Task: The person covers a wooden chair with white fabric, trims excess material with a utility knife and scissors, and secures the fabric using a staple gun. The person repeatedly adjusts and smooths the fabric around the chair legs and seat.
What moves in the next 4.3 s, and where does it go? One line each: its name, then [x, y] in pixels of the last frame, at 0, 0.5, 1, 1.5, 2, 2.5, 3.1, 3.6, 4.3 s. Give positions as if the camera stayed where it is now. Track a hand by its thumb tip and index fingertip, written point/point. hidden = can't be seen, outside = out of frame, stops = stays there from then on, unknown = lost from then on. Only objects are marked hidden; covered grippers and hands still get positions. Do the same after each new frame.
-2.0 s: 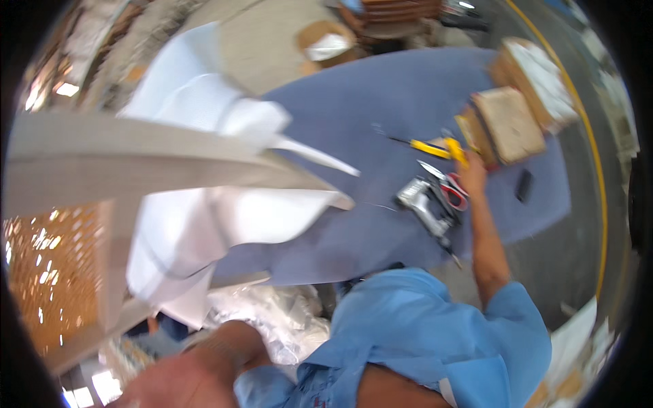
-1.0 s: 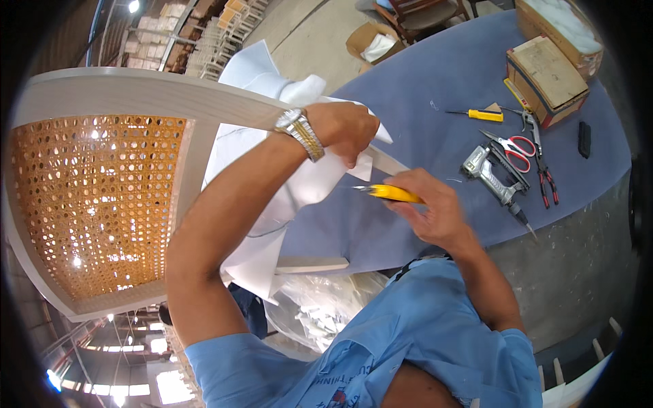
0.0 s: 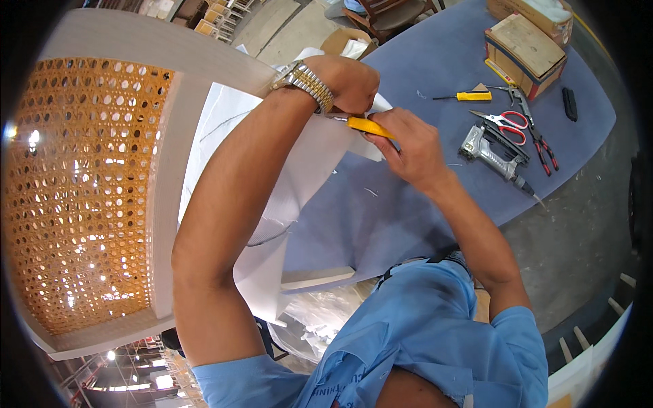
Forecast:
white seat fabric: [276, 194] [272, 194] [273, 192] [269, 187] [277, 185] [227, 163] [221, 263] stops
yellow utility knife: [369, 126] [363, 128] [378, 137] [377, 155] [350, 153] [360, 169] [543, 182] [413, 212] [403, 271]
white foam scrap: hidden hidden hidden hidden [362, 123] [358, 138] [447, 224] [365, 335] hidden
left hand: [353, 110]/[355, 104] [351, 109]/[353, 106] [360, 122]/[352, 107] [360, 120]/[354, 101] [361, 120]/[355, 104] [362, 121]/[361, 112] [444, 237]/[443, 230] [368, 339]/[367, 338] [311, 311]/[309, 311]
right hand: [369, 136]/[372, 123] [366, 139]/[370, 125] [379, 148]/[382, 134] [373, 164]/[379, 148] [339, 161]/[343, 142] [362, 177]/[364, 164] [538, 171]/[537, 166] [413, 218]/[414, 212] [404, 279]/[406, 268]

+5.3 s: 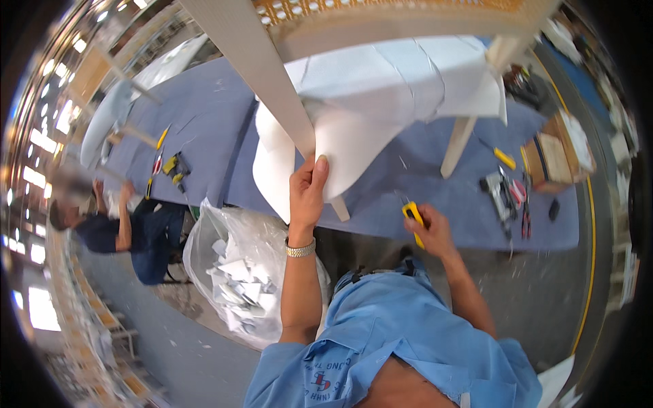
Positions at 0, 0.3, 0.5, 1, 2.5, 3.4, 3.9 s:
yellow utility knife: [413, 218] [367, 202] [333, 189] [326, 183] [328, 173] [337, 174] [427, 286]
left hand: [323, 160]/[331, 154] [321, 165]/[309, 172] [316, 166]/[303, 172] [316, 168]/[304, 176] [303, 164]/[290, 174] [307, 170]/[303, 175] [263, 279]/[271, 280]
right hand: [411, 221]/[413, 215] [359, 205]/[373, 201] [325, 194]/[342, 195] [320, 185]/[335, 189] [322, 171]/[334, 171] [337, 176]/[347, 166] [428, 271]/[427, 274]

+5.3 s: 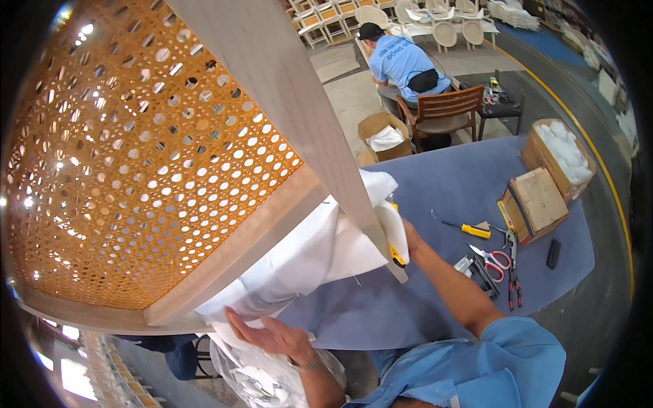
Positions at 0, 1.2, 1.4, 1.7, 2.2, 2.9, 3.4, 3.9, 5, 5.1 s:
wooden chair with cane back: [276, 219] [241, 339] stops
yellow utility knife: [395, 250] [326, 314] [323, 315] [327, 313] [392, 315] [337, 345] [336, 338] [356, 353] [317, 334] [316, 334]
white foam scrap: hidden hidden hidden hidden hidden hidden hidden [317, 368] [301, 369] [301, 369]
left hand: [267, 319]/[236, 312] [244, 361]/[231, 349] [324, 359]/[292, 356] [350, 326]/[318, 322] [325, 348]/[313, 351] [321, 347]/[314, 347] [321, 347]/[316, 348] [307, 356]/[307, 356] [294, 358]/[298, 357] [294, 358]/[298, 357]
right hand: [391, 213]/[372, 213] [310, 321]/[278, 299] [305, 319]/[282, 301] [305, 314]/[286, 296] [380, 306]/[359, 300] [333, 355]/[340, 344] [335, 350]/[344, 342] [354, 361]/[359, 353] [320, 343]/[326, 337] [319, 342]/[325, 337]

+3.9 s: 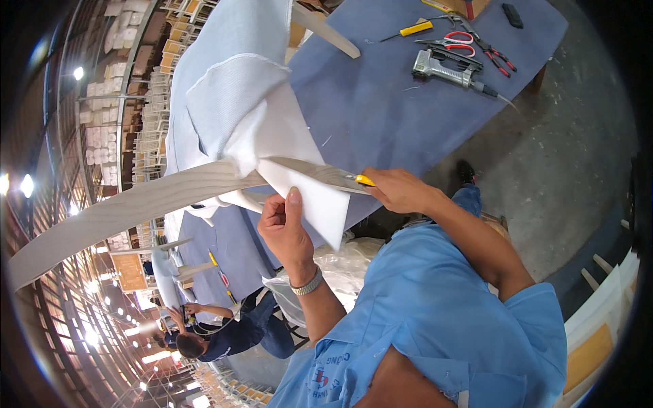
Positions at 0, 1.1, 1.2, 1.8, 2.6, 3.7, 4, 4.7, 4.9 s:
wooden chair with cane back: [194, 182] [194, 182] [194, 182] [194, 182] [194, 182] [194, 182] [153, 166] [177, 168] [176, 189]
yellow utility knife: [363, 181] [289, 164] [288, 164] [332, 168] [368, 212] [372, 215] [233, 189] [294, 19] [233, 36]
white foam scrap: [314, 204] [303, 218] [303, 218] [368, 230] [363, 233] hidden hidden hidden hidden
left hand: [291, 192]/[296, 195] [285, 206]/[291, 205] [285, 207]/[291, 206] [365, 226]/[362, 226] [358, 234]/[367, 228] [227, 244]/[223, 245] [128, 207]/[147, 181] [150, 269]/[158, 248] [160, 301]/[168, 284]
right hand: [366, 191]/[368, 180] [301, 175]/[299, 160] [299, 173]/[298, 161] [310, 162]/[297, 149] [367, 223]/[368, 217] [363, 214]/[317, 139] [177, 205]/[159, 111] outside [214, 28]/[212, 13]

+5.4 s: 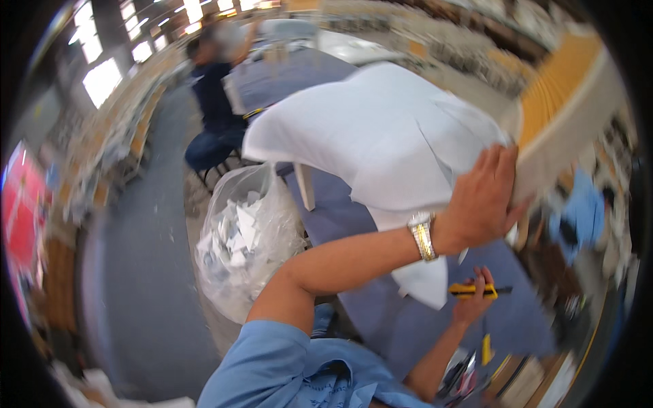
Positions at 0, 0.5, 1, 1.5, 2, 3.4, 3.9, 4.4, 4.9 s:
wooden chair with cane back: [490, 153] [519, 195] stops
white seat fabric: [383, 138] [383, 138] [374, 129] [384, 159] stops
yellow utility knife: [475, 291] [461, 335] [421, 301] [448, 349] [415, 335] [446, 276] [417, 295] [443, 272] [447, 262]
left hand: [525, 193]/[512, 148] [429, 299]/[445, 296] [455, 218]/[461, 212] [460, 252]/[489, 248] [448, 260]/[457, 257] [459, 269]/[470, 265] stops
right hand: [480, 278]/[483, 269] [455, 315]/[475, 307] [406, 302]/[413, 288] [440, 345]/[451, 340] [409, 336]/[418, 327] [440, 279]/[450, 280] [411, 297]/[421, 297] [437, 271]/[452, 274] [440, 262]/[454, 263]

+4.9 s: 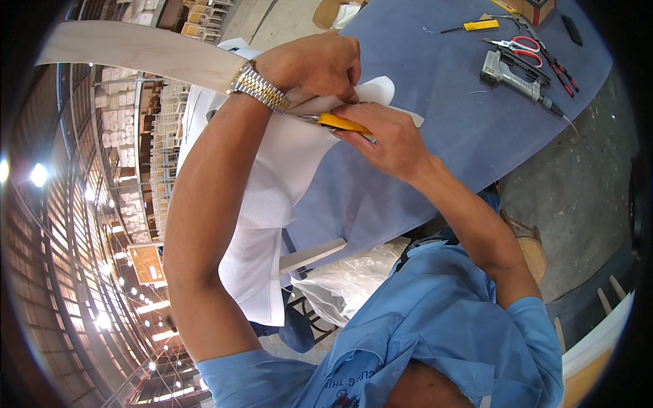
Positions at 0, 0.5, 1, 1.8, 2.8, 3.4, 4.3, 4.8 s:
wooden chair with cane back: [194, 66] [194, 66] [194, 66] [194, 66] [233, 70] [256, 118] [234, 150] [234, 150]
white seat fabric: [260, 199] [260, 199] [260, 199] [260, 199] [260, 199] [260, 199] [321, 136] [323, 126]
yellow utility knife: [343, 123] [339, 120] [529, 179] [520, 50] stops
white foam scrap: [369, 92] [373, 91] [461, 167] [445, 161] hidden hidden hidden hidden
left hand: [351, 97]/[343, 81] [354, 98]/[345, 81] [453, 157]/[450, 153] [448, 168]/[433, 157] [304, 280]/[297, 282] [257, 223]/[257, 217] [343, 316]/[341, 289] [327, 281]/[347, 263]
right hand: [343, 134]/[339, 116] [341, 132]/[336, 111] [526, 170]/[530, 161] [477, 11]/[473, 7] outside [420, 53]/outside [486, 169]/[463, 166] [413, 193]/[407, 223]

